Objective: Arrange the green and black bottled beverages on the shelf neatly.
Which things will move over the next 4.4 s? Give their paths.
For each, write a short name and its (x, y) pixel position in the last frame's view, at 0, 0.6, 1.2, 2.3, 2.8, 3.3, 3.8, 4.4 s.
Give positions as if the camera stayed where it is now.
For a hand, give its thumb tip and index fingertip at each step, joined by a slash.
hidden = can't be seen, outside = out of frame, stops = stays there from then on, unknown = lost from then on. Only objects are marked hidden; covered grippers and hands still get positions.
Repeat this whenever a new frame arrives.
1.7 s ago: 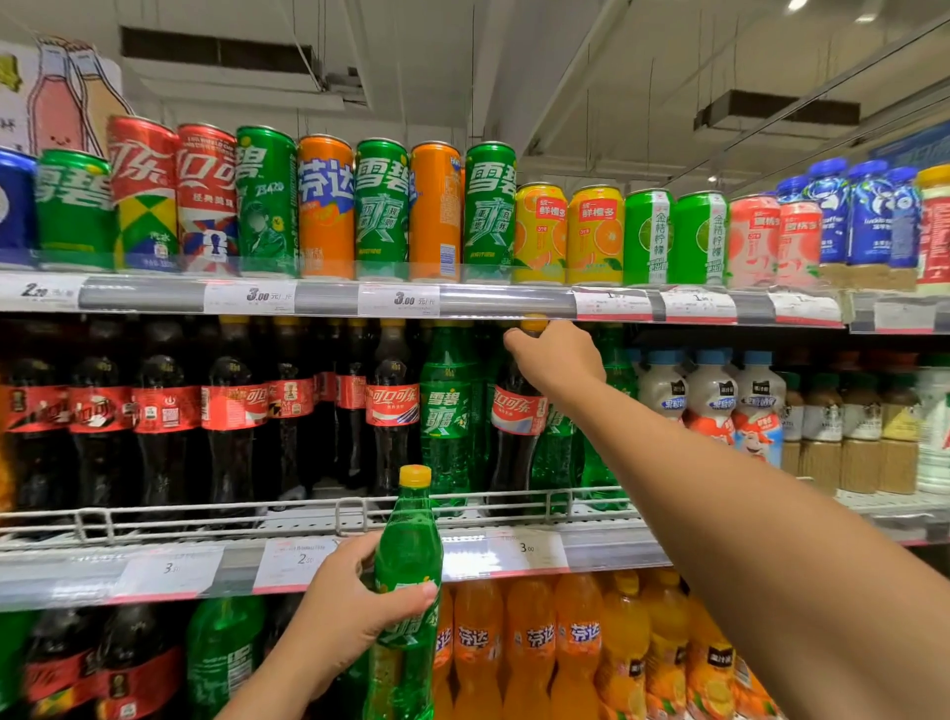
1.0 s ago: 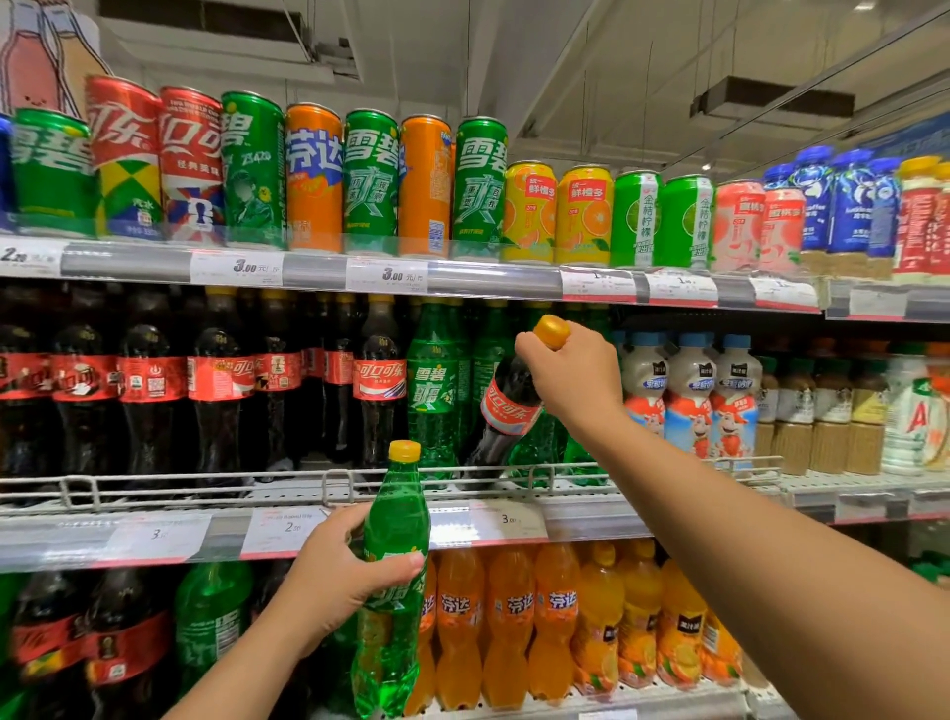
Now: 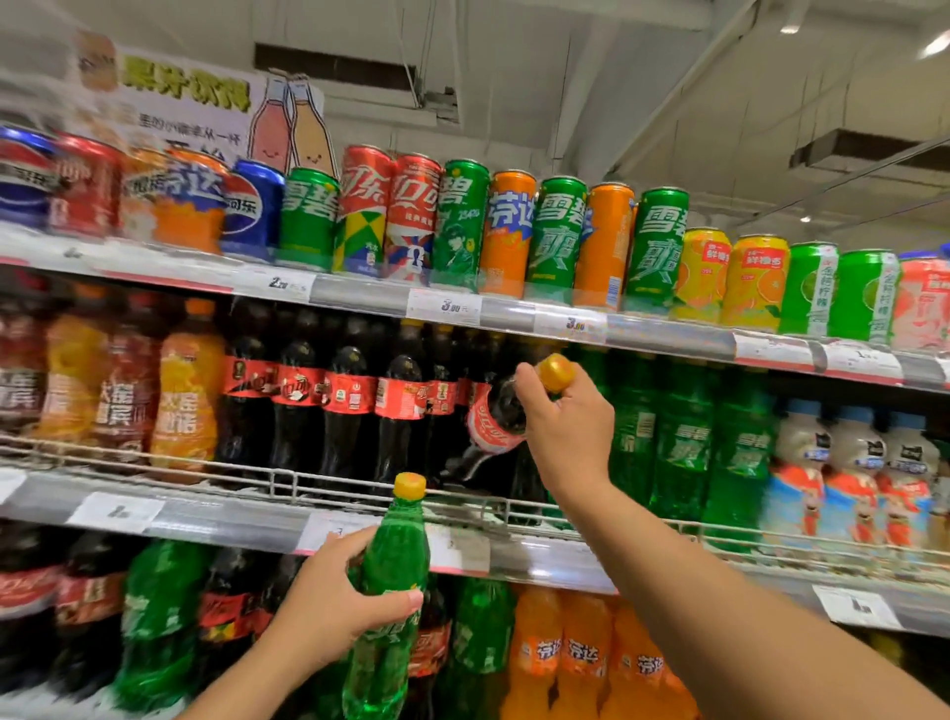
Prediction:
slim Coca-Cola bottle with yellow cap: (496, 423) (479, 419) (458, 413) stops
slim green Sprite bottle: (389, 601) (383, 579) (379, 581) (379, 592) (386, 592) (592, 579) (744, 436) (685, 457)
left hand: (424, 602)/(411, 528) (410, 586)/(403, 513) (408, 583)/(400, 510) (406, 574)/(406, 523) (431, 587)/(423, 536) (628, 598)/(613, 523) (550, 562)/(517, 478) (546, 565)/(516, 480)
right hand: (525, 364)/(542, 405) (492, 339)/(505, 373) (444, 332)/(457, 338) (453, 345)/(473, 376) (428, 479)/(454, 460) (589, 514)/(599, 516) (766, 387)/(758, 417) (685, 402)/(703, 423)

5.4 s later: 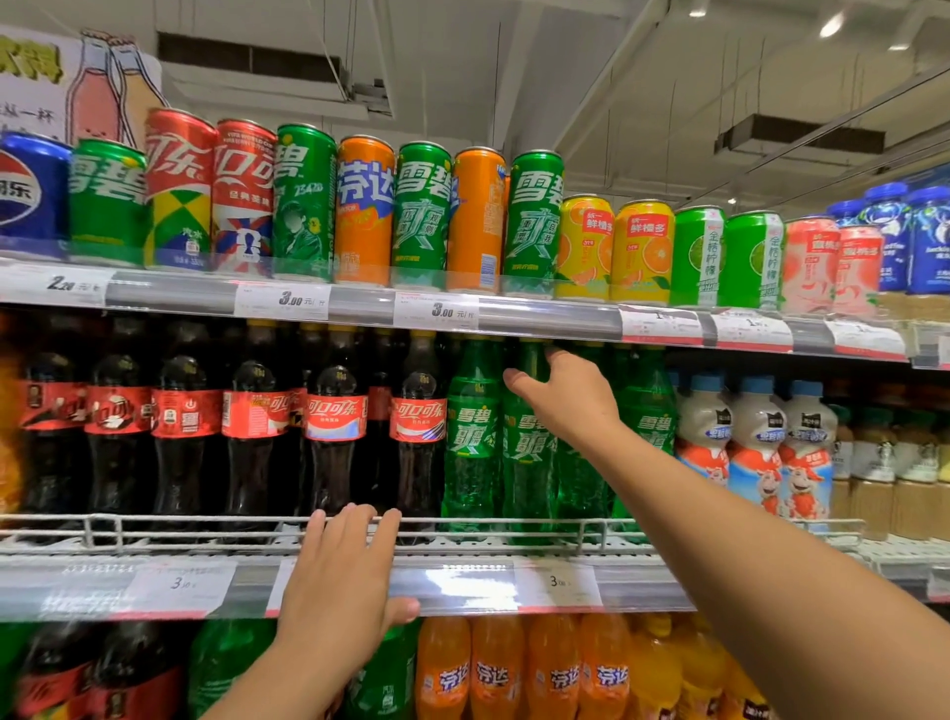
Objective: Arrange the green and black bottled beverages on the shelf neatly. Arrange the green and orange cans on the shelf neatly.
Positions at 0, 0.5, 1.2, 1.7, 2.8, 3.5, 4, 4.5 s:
tall green Sprite can: (533, 223) (533, 223) (533, 223) (533, 223) (532, 226) (535, 205) (424, 261) (283, 283)
left hand: (428, 586)/(396, 491) (428, 585)/(396, 489) (430, 586)/(398, 490) (429, 591)/(397, 497) (372, 315)/(359, 263) (368, 312)/(360, 258) (416, 274)/(405, 253) (319, 268)/(298, 261)
right hand: (507, 364)/(547, 357) (504, 391)/(545, 393) (506, 393)/(556, 354) (504, 589)/(504, 544) (520, 174)/(549, 137) (505, 152)/(549, 126) (391, 186)/(419, 186) (252, 178)/(293, 201)

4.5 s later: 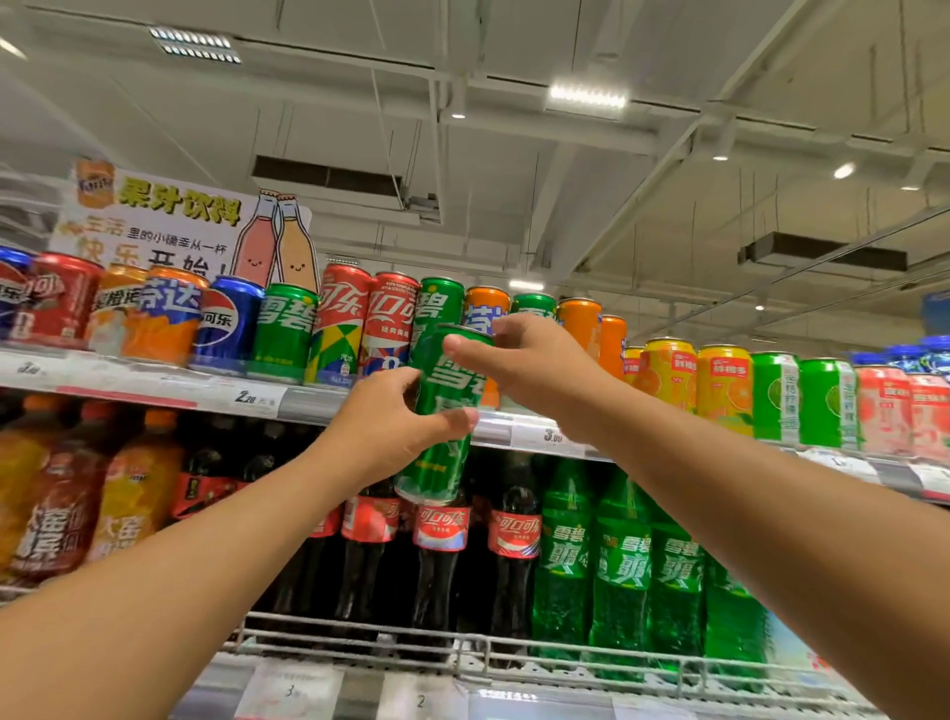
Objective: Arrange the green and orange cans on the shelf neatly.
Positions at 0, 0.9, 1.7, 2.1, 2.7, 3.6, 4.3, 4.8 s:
tall green Sprite can: (444, 416) (411, 422) (412, 427) (465, 415) (518, 427) stops
tall orange Fanta can: (484, 334) (475, 344) (494, 320) (637, 282) (640, 358) (637, 370) stops
left hand: (483, 410)/(457, 398) (435, 417)/(428, 382) (447, 424)/(432, 380) (499, 414)/(479, 393) (553, 430)/(545, 395) stops
right hand: (445, 341)/(463, 353) (460, 304)/(494, 277) (485, 294)/(517, 265) (620, 238)/(656, 198) (611, 311)/(644, 290) (550, 309)/(578, 304) (567, 316)/(571, 295) (567, 316)/(572, 295)

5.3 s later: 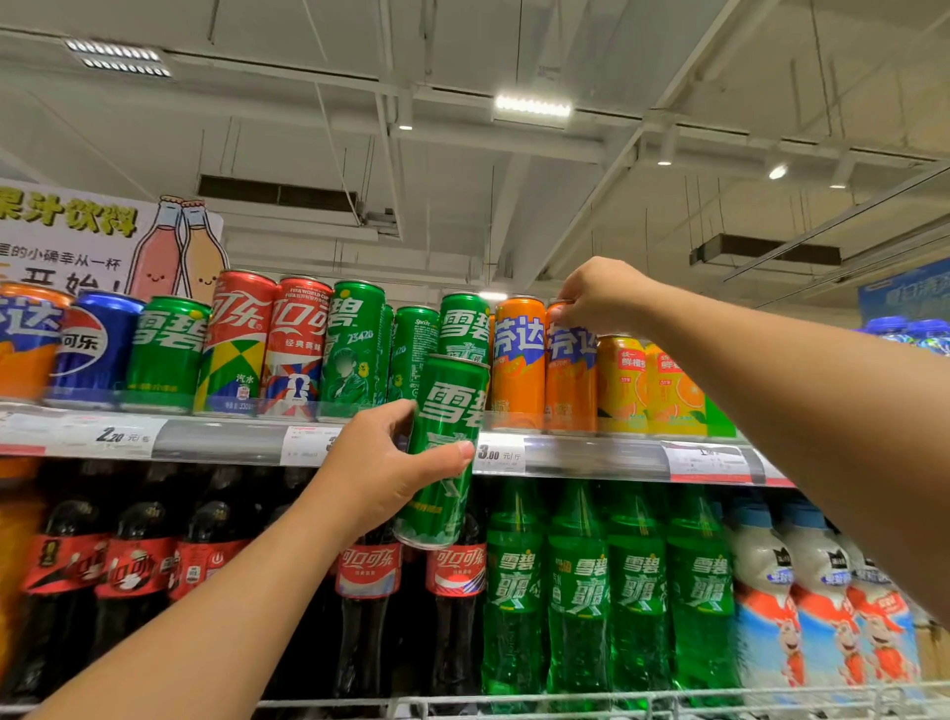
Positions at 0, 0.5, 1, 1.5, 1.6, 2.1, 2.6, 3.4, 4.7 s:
tall green Sprite can: (441, 451) (439, 449) (423, 410) (397, 303) (396, 313) (391, 350) (394, 359) stops
left hand: (479, 447)/(467, 415) (481, 441)/(464, 414) (402, 436)/(384, 389) (280, 449)/(255, 399) (280, 450)/(255, 398) (274, 457)/(251, 408) (274, 452)/(250, 400) (271, 476)/(245, 428) outside/(170, 700)
right hand: (545, 311)/(565, 309) (427, 353)/(465, 376) (400, 339)/(441, 365) (378, 241)/(431, 259) (378, 252)/(433, 260) (371, 291)/(405, 286) (380, 292)/(417, 319) (353, 310)/(355, 289) (374, 536)/(359, 436)

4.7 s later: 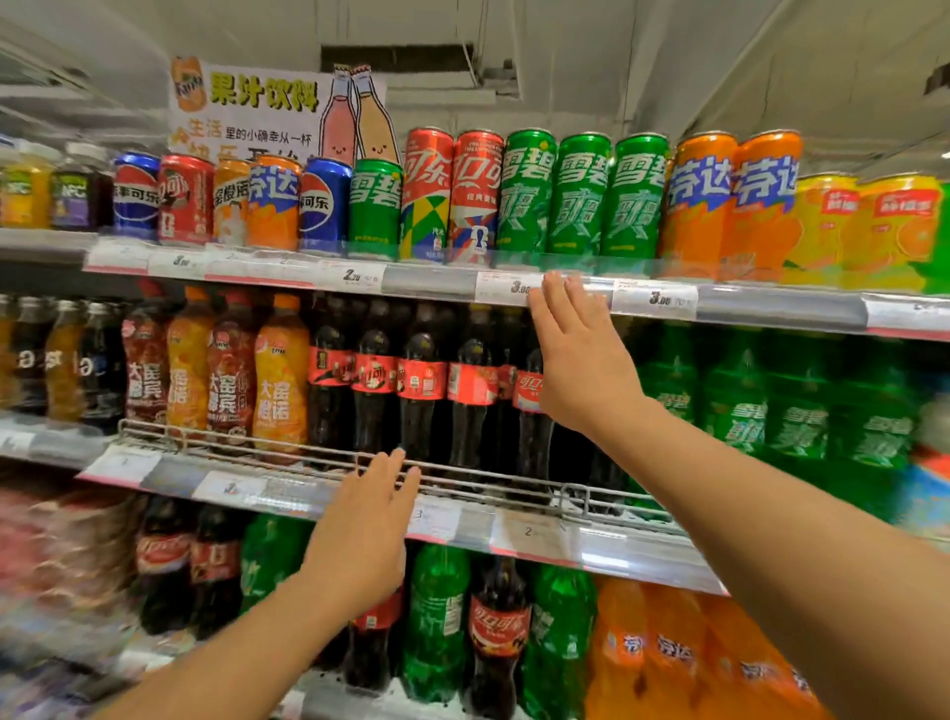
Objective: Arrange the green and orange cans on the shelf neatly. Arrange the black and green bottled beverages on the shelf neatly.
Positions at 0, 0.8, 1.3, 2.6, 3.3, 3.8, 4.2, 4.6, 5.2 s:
wide green Sprite bottle: (273, 564) (273, 564) (273, 564) (273, 564) (272, 578) (266, 580) (247, 587) (224, 622) outside
left hand: (397, 526)/(412, 457) (377, 558)/(409, 498) (398, 541)/(400, 533) outside/(382, 659) (271, 551)/(254, 506) (282, 521)/(277, 500) (254, 548)/(247, 546) (237, 558)/(222, 562) outside/(439, 704)
right hand: (550, 364)/(539, 280) (513, 582)/(524, 513) (522, 529)/(530, 525) (547, 643)/(541, 547) (371, 581)/(382, 504) (384, 588)/(386, 509) (385, 594)/(386, 509) (199, 711)/(310, 604) outside

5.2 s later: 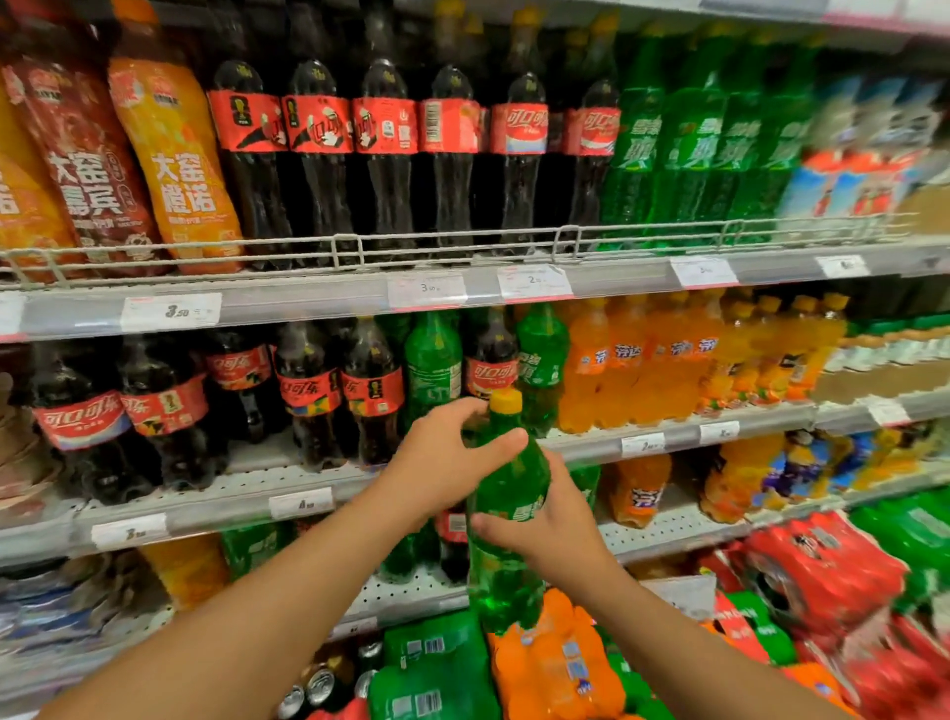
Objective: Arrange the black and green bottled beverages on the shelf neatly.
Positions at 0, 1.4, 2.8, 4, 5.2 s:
wide green Sprite bottle: (506, 512) (636, 487) (511, 374) (488, 380) (479, 385)
wide Coca-Cola bottle with yellow cap: (493, 373) (502, 381) (391, 521) (393, 529) (389, 543)
left hand: (526, 429)/(511, 416) (521, 318)/(499, 303) (416, 450)/(410, 451) (414, 466)/(402, 471) (409, 476)/(397, 480)
right hand: (468, 522)/(508, 450) (628, 484)/(643, 433) (479, 379)/(530, 328) (468, 331)/(509, 319) (440, 324)/(443, 329)

